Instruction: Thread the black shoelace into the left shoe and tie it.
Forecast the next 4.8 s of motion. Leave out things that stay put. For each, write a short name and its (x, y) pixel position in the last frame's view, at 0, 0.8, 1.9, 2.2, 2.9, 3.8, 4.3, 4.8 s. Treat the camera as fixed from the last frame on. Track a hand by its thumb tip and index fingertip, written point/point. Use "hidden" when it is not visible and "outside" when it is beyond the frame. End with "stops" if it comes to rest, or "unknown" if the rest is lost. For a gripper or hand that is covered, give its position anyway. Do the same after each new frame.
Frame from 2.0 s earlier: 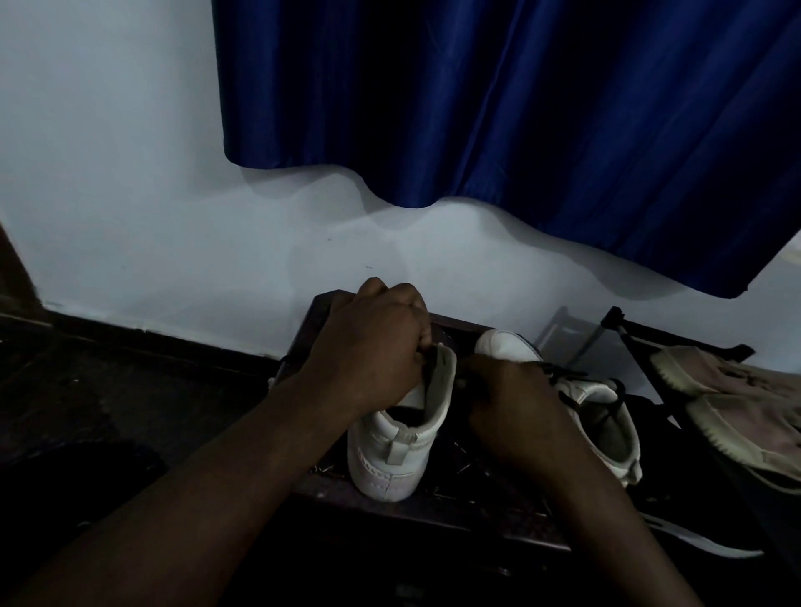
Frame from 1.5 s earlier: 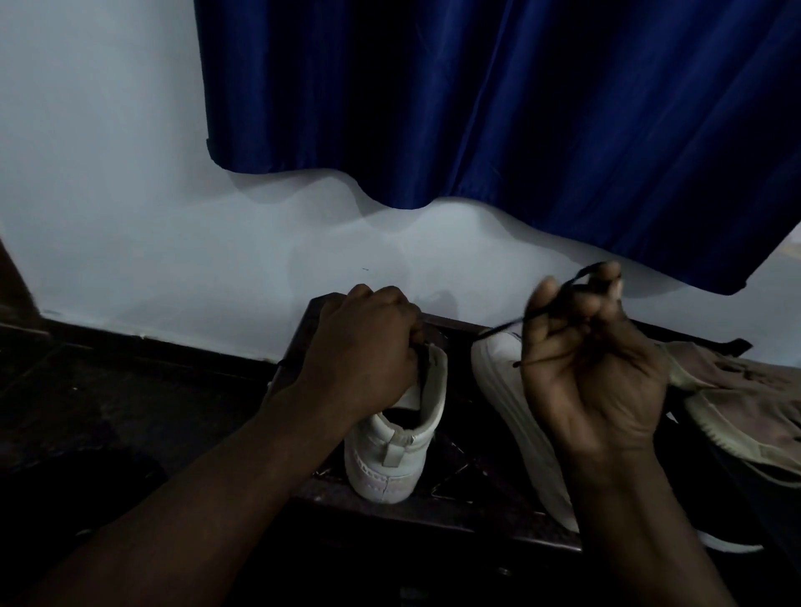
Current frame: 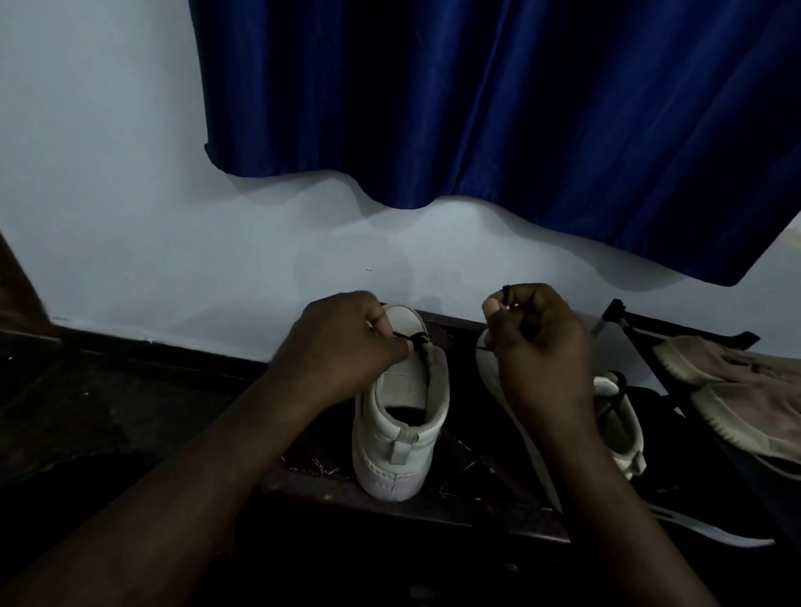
white high-top sneaker: (400, 407) (395, 408) (383, 413) (382, 414) (382, 413) (388, 411) stops
black shoelace: (506, 304) (392, 334) (388, 337) (386, 338) (365, 350) (388, 338) (369, 350) (373, 350)
left hand: (409, 344)/(387, 341) (379, 334)/(370, 347) (371, 347)/(371, 351) (370, 344)/(370, 349) (338, 351)/(350, 335) (365, 355)/(385, 344) (326, 384)/(320, 380) (355, 367)/(353, 369)
right hand: (491, 302)/(491, 305) (404, 335)/(399, 330) (392, 354)/(401, 338) (390, 347)/(402, 336) (408, 354)/(399, 335) (419, 343)/(408, 321) (411, 345)/(406, 319) (424, 363)/(406, 331)

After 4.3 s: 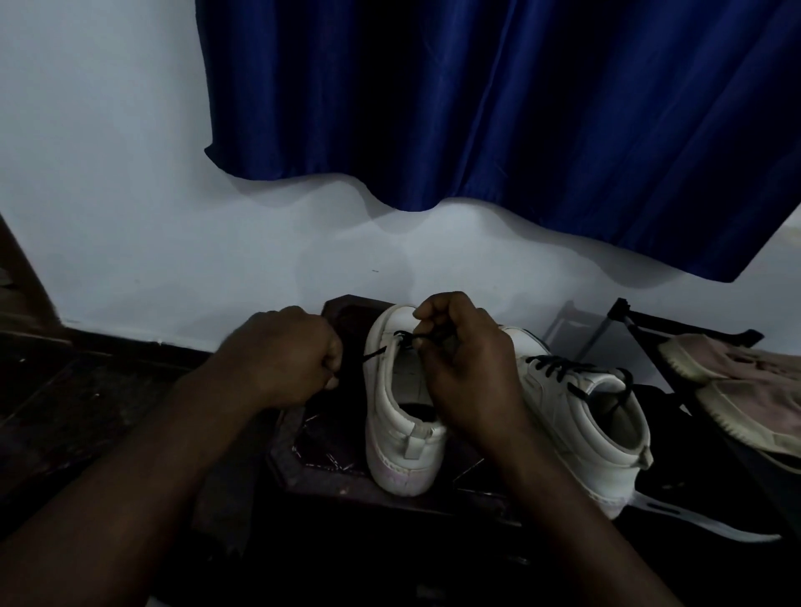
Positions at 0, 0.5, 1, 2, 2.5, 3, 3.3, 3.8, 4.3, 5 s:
black shoelace: (382, 349) (386, 349) (385, 348) (396, 338) (404, 300) (438, 303) (427, 307) (411, 332) (414, 328) (409, 339)
left hand: (339, 383)/(335, 378) (368, 366)/(367, 368) (375, 364)/(367, 385) (393, 320)/(396, 317) (406, 325)/(430, 260) (407, 329)/(417, 213) (348, 302)/(345, 245) (361, 304)/(371, 292) (347, 276)/(356, 289) (365, 330)/(378, 300)
right hand: (423, 344)/(418, 319) (436, 362)/(418, 330) (434, 360)/(422, 335) (434, 359)/(424, 333) (446, 292)/(416, 297) (467, 286)/(468, 257) (561, 279)/(563, 273) (512, 295)/(504, 272) (502, 283)/(494, 274) (474, 308)/(460, 310)

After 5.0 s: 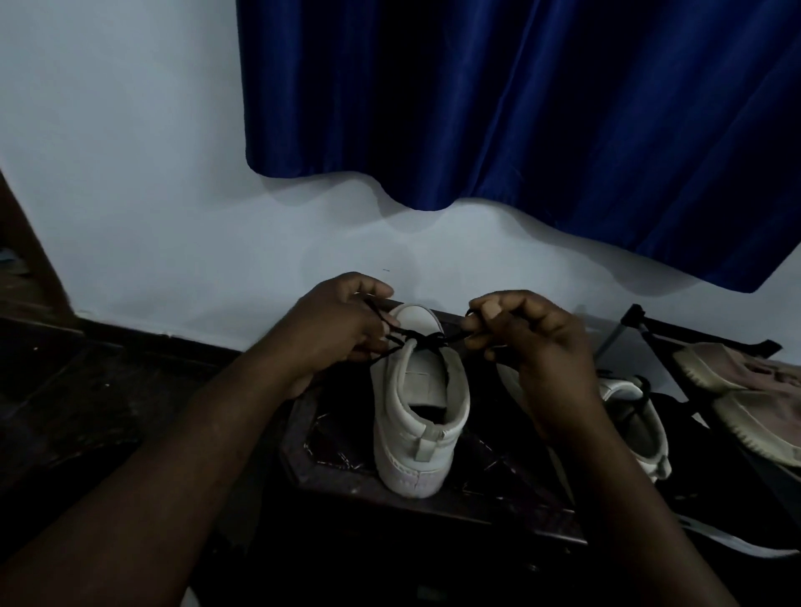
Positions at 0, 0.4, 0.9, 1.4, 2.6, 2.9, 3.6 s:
black shoelace: (423, 339) (425, 338) (426, 339) (451, 328) (463, 358) stops
left hand: (379, 329)/(393, 299) (390, 359)/(410, 314) (384, 358)/(401, 303) (445, 319)/(456, 284) (462, 348)/(461, 338) (454, 352)/(454, 344) (459, 354)/(451, 338)
right hand: (491, 310)/(477, 312) (446, 355)/(444, 350) (460, 341)/(459, 346) (474, 314)/(465, 309) (476, 365)/(471, 368) stops

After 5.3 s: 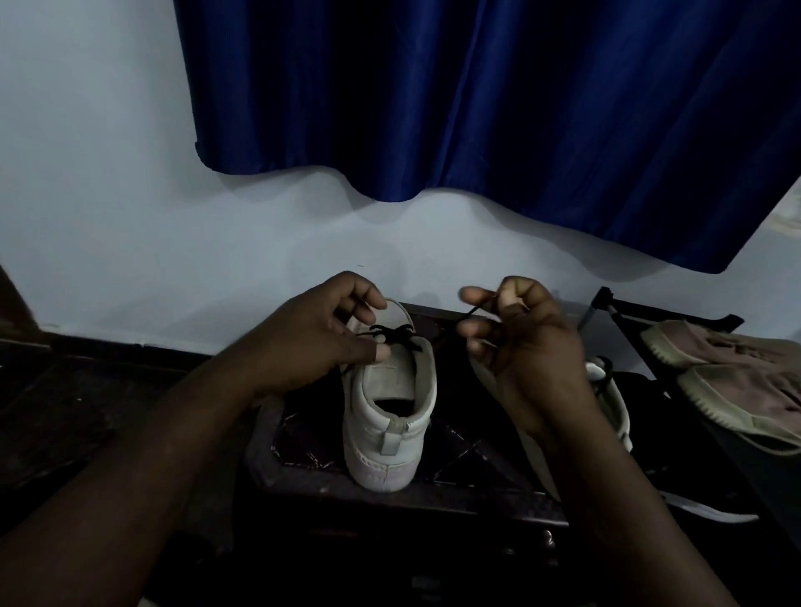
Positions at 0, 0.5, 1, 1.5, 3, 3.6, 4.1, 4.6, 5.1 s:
white high-top sneaker: (389, 399) (385, 398) (386, 398) (388, 399) (405, 410) (409, 409) (384, 401) (359, 412) (368, 409)
black shoelace: (451, 325) (428, 331) (403, 337) (403, 337) (401, 336) (401, 336) (401, 336) hidden hidden
left hand: (386, 350)/(385, 308) (360, 348)/(362, 344) (367, 335)/(374, 334) (379, 325)/(388, 322) (405, 380)/(387, 348) (410, 384)/(390, 344) (393, 381)/(379, 365) (370, 387)/(360, 372) (376, 383)/(358, 371)

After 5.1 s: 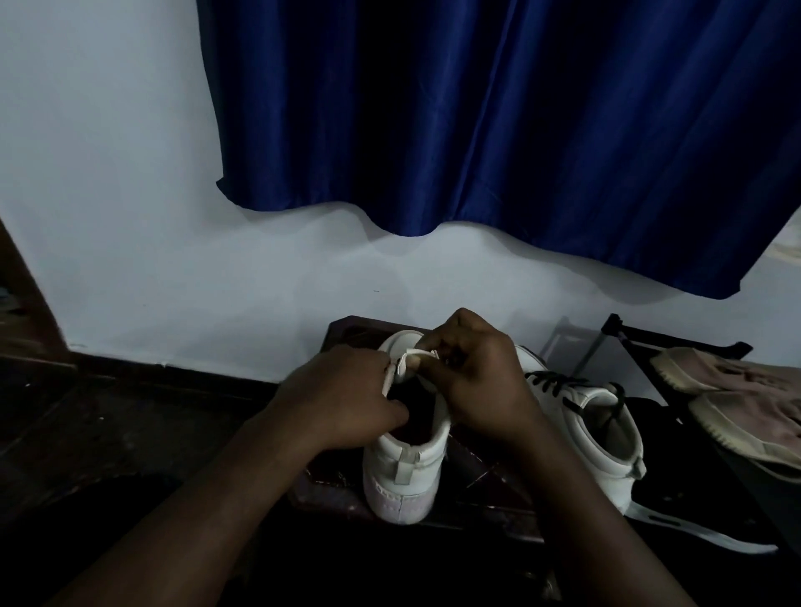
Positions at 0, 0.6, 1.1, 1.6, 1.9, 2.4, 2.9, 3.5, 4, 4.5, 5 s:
white high-top sneaker: (409, 429) (453, 403) stops
black shoelace: hidden (394, 350) (392, 345) (416, 271) (488, 270) (488, 245) (499, 231) (507, 236) stops
left hand: (402, 406)/(385, 394) (356, 322)/(386, 276) (390, 310)/(395, 292) (399, 240)/(409, 255) (445, 130)/(458, 155) (466, 116)/(496, 103) (436, 87)/(520, 49) outside (566, 14)/outside (561, 11)/outside (559, 11)/outside
right hand: (410, 359)/(415, 356) (483, 317)/(477, 302) (421, 347)/(419, 348) (445, 292)/(440, 288) (520, 162)/(514, 153) (538, 48)/(533, 38) (552, 41)/(541, 29) (571, 32)/(566, 15) (582, 21)/outside (589, 12)/outside (584, 16)/outside

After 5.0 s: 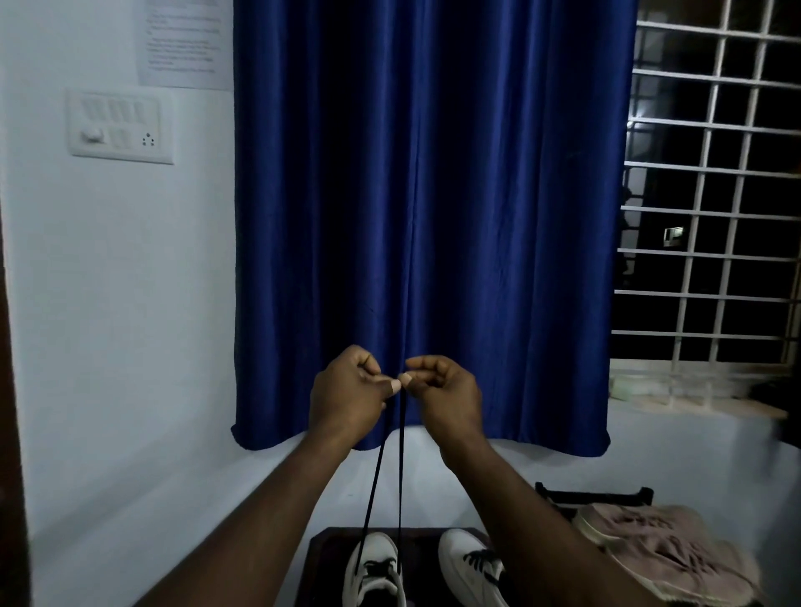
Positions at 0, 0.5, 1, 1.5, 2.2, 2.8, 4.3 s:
white high-top sneaker: (374, 584) (374, 584) (374, 584) (374, 584) (361, 586) (354, 599) (356, 596)
black shoelace: (400, 469) (401, 487) (381, 516) (367, 498) (382, 541) (372, 566) (375, 563)
left hand: (395, 380)/(378, 377) (390, 417)/(373, 415) (380, 459)/(386, 453) (309, 482)/(307, 481) (380, 595)/(382, 579) (361, 587)/(356, 561) (371, 585)/(365, 561)
right hand: (406, 379)/(409, 365) (398, 409)/(399, 398) (386, 450)/(372, 464) (401, 499)/(392, 518) (386, 526)/(371, 520) (381, 606)/(377, 597) (383, 587)/(398, 568)

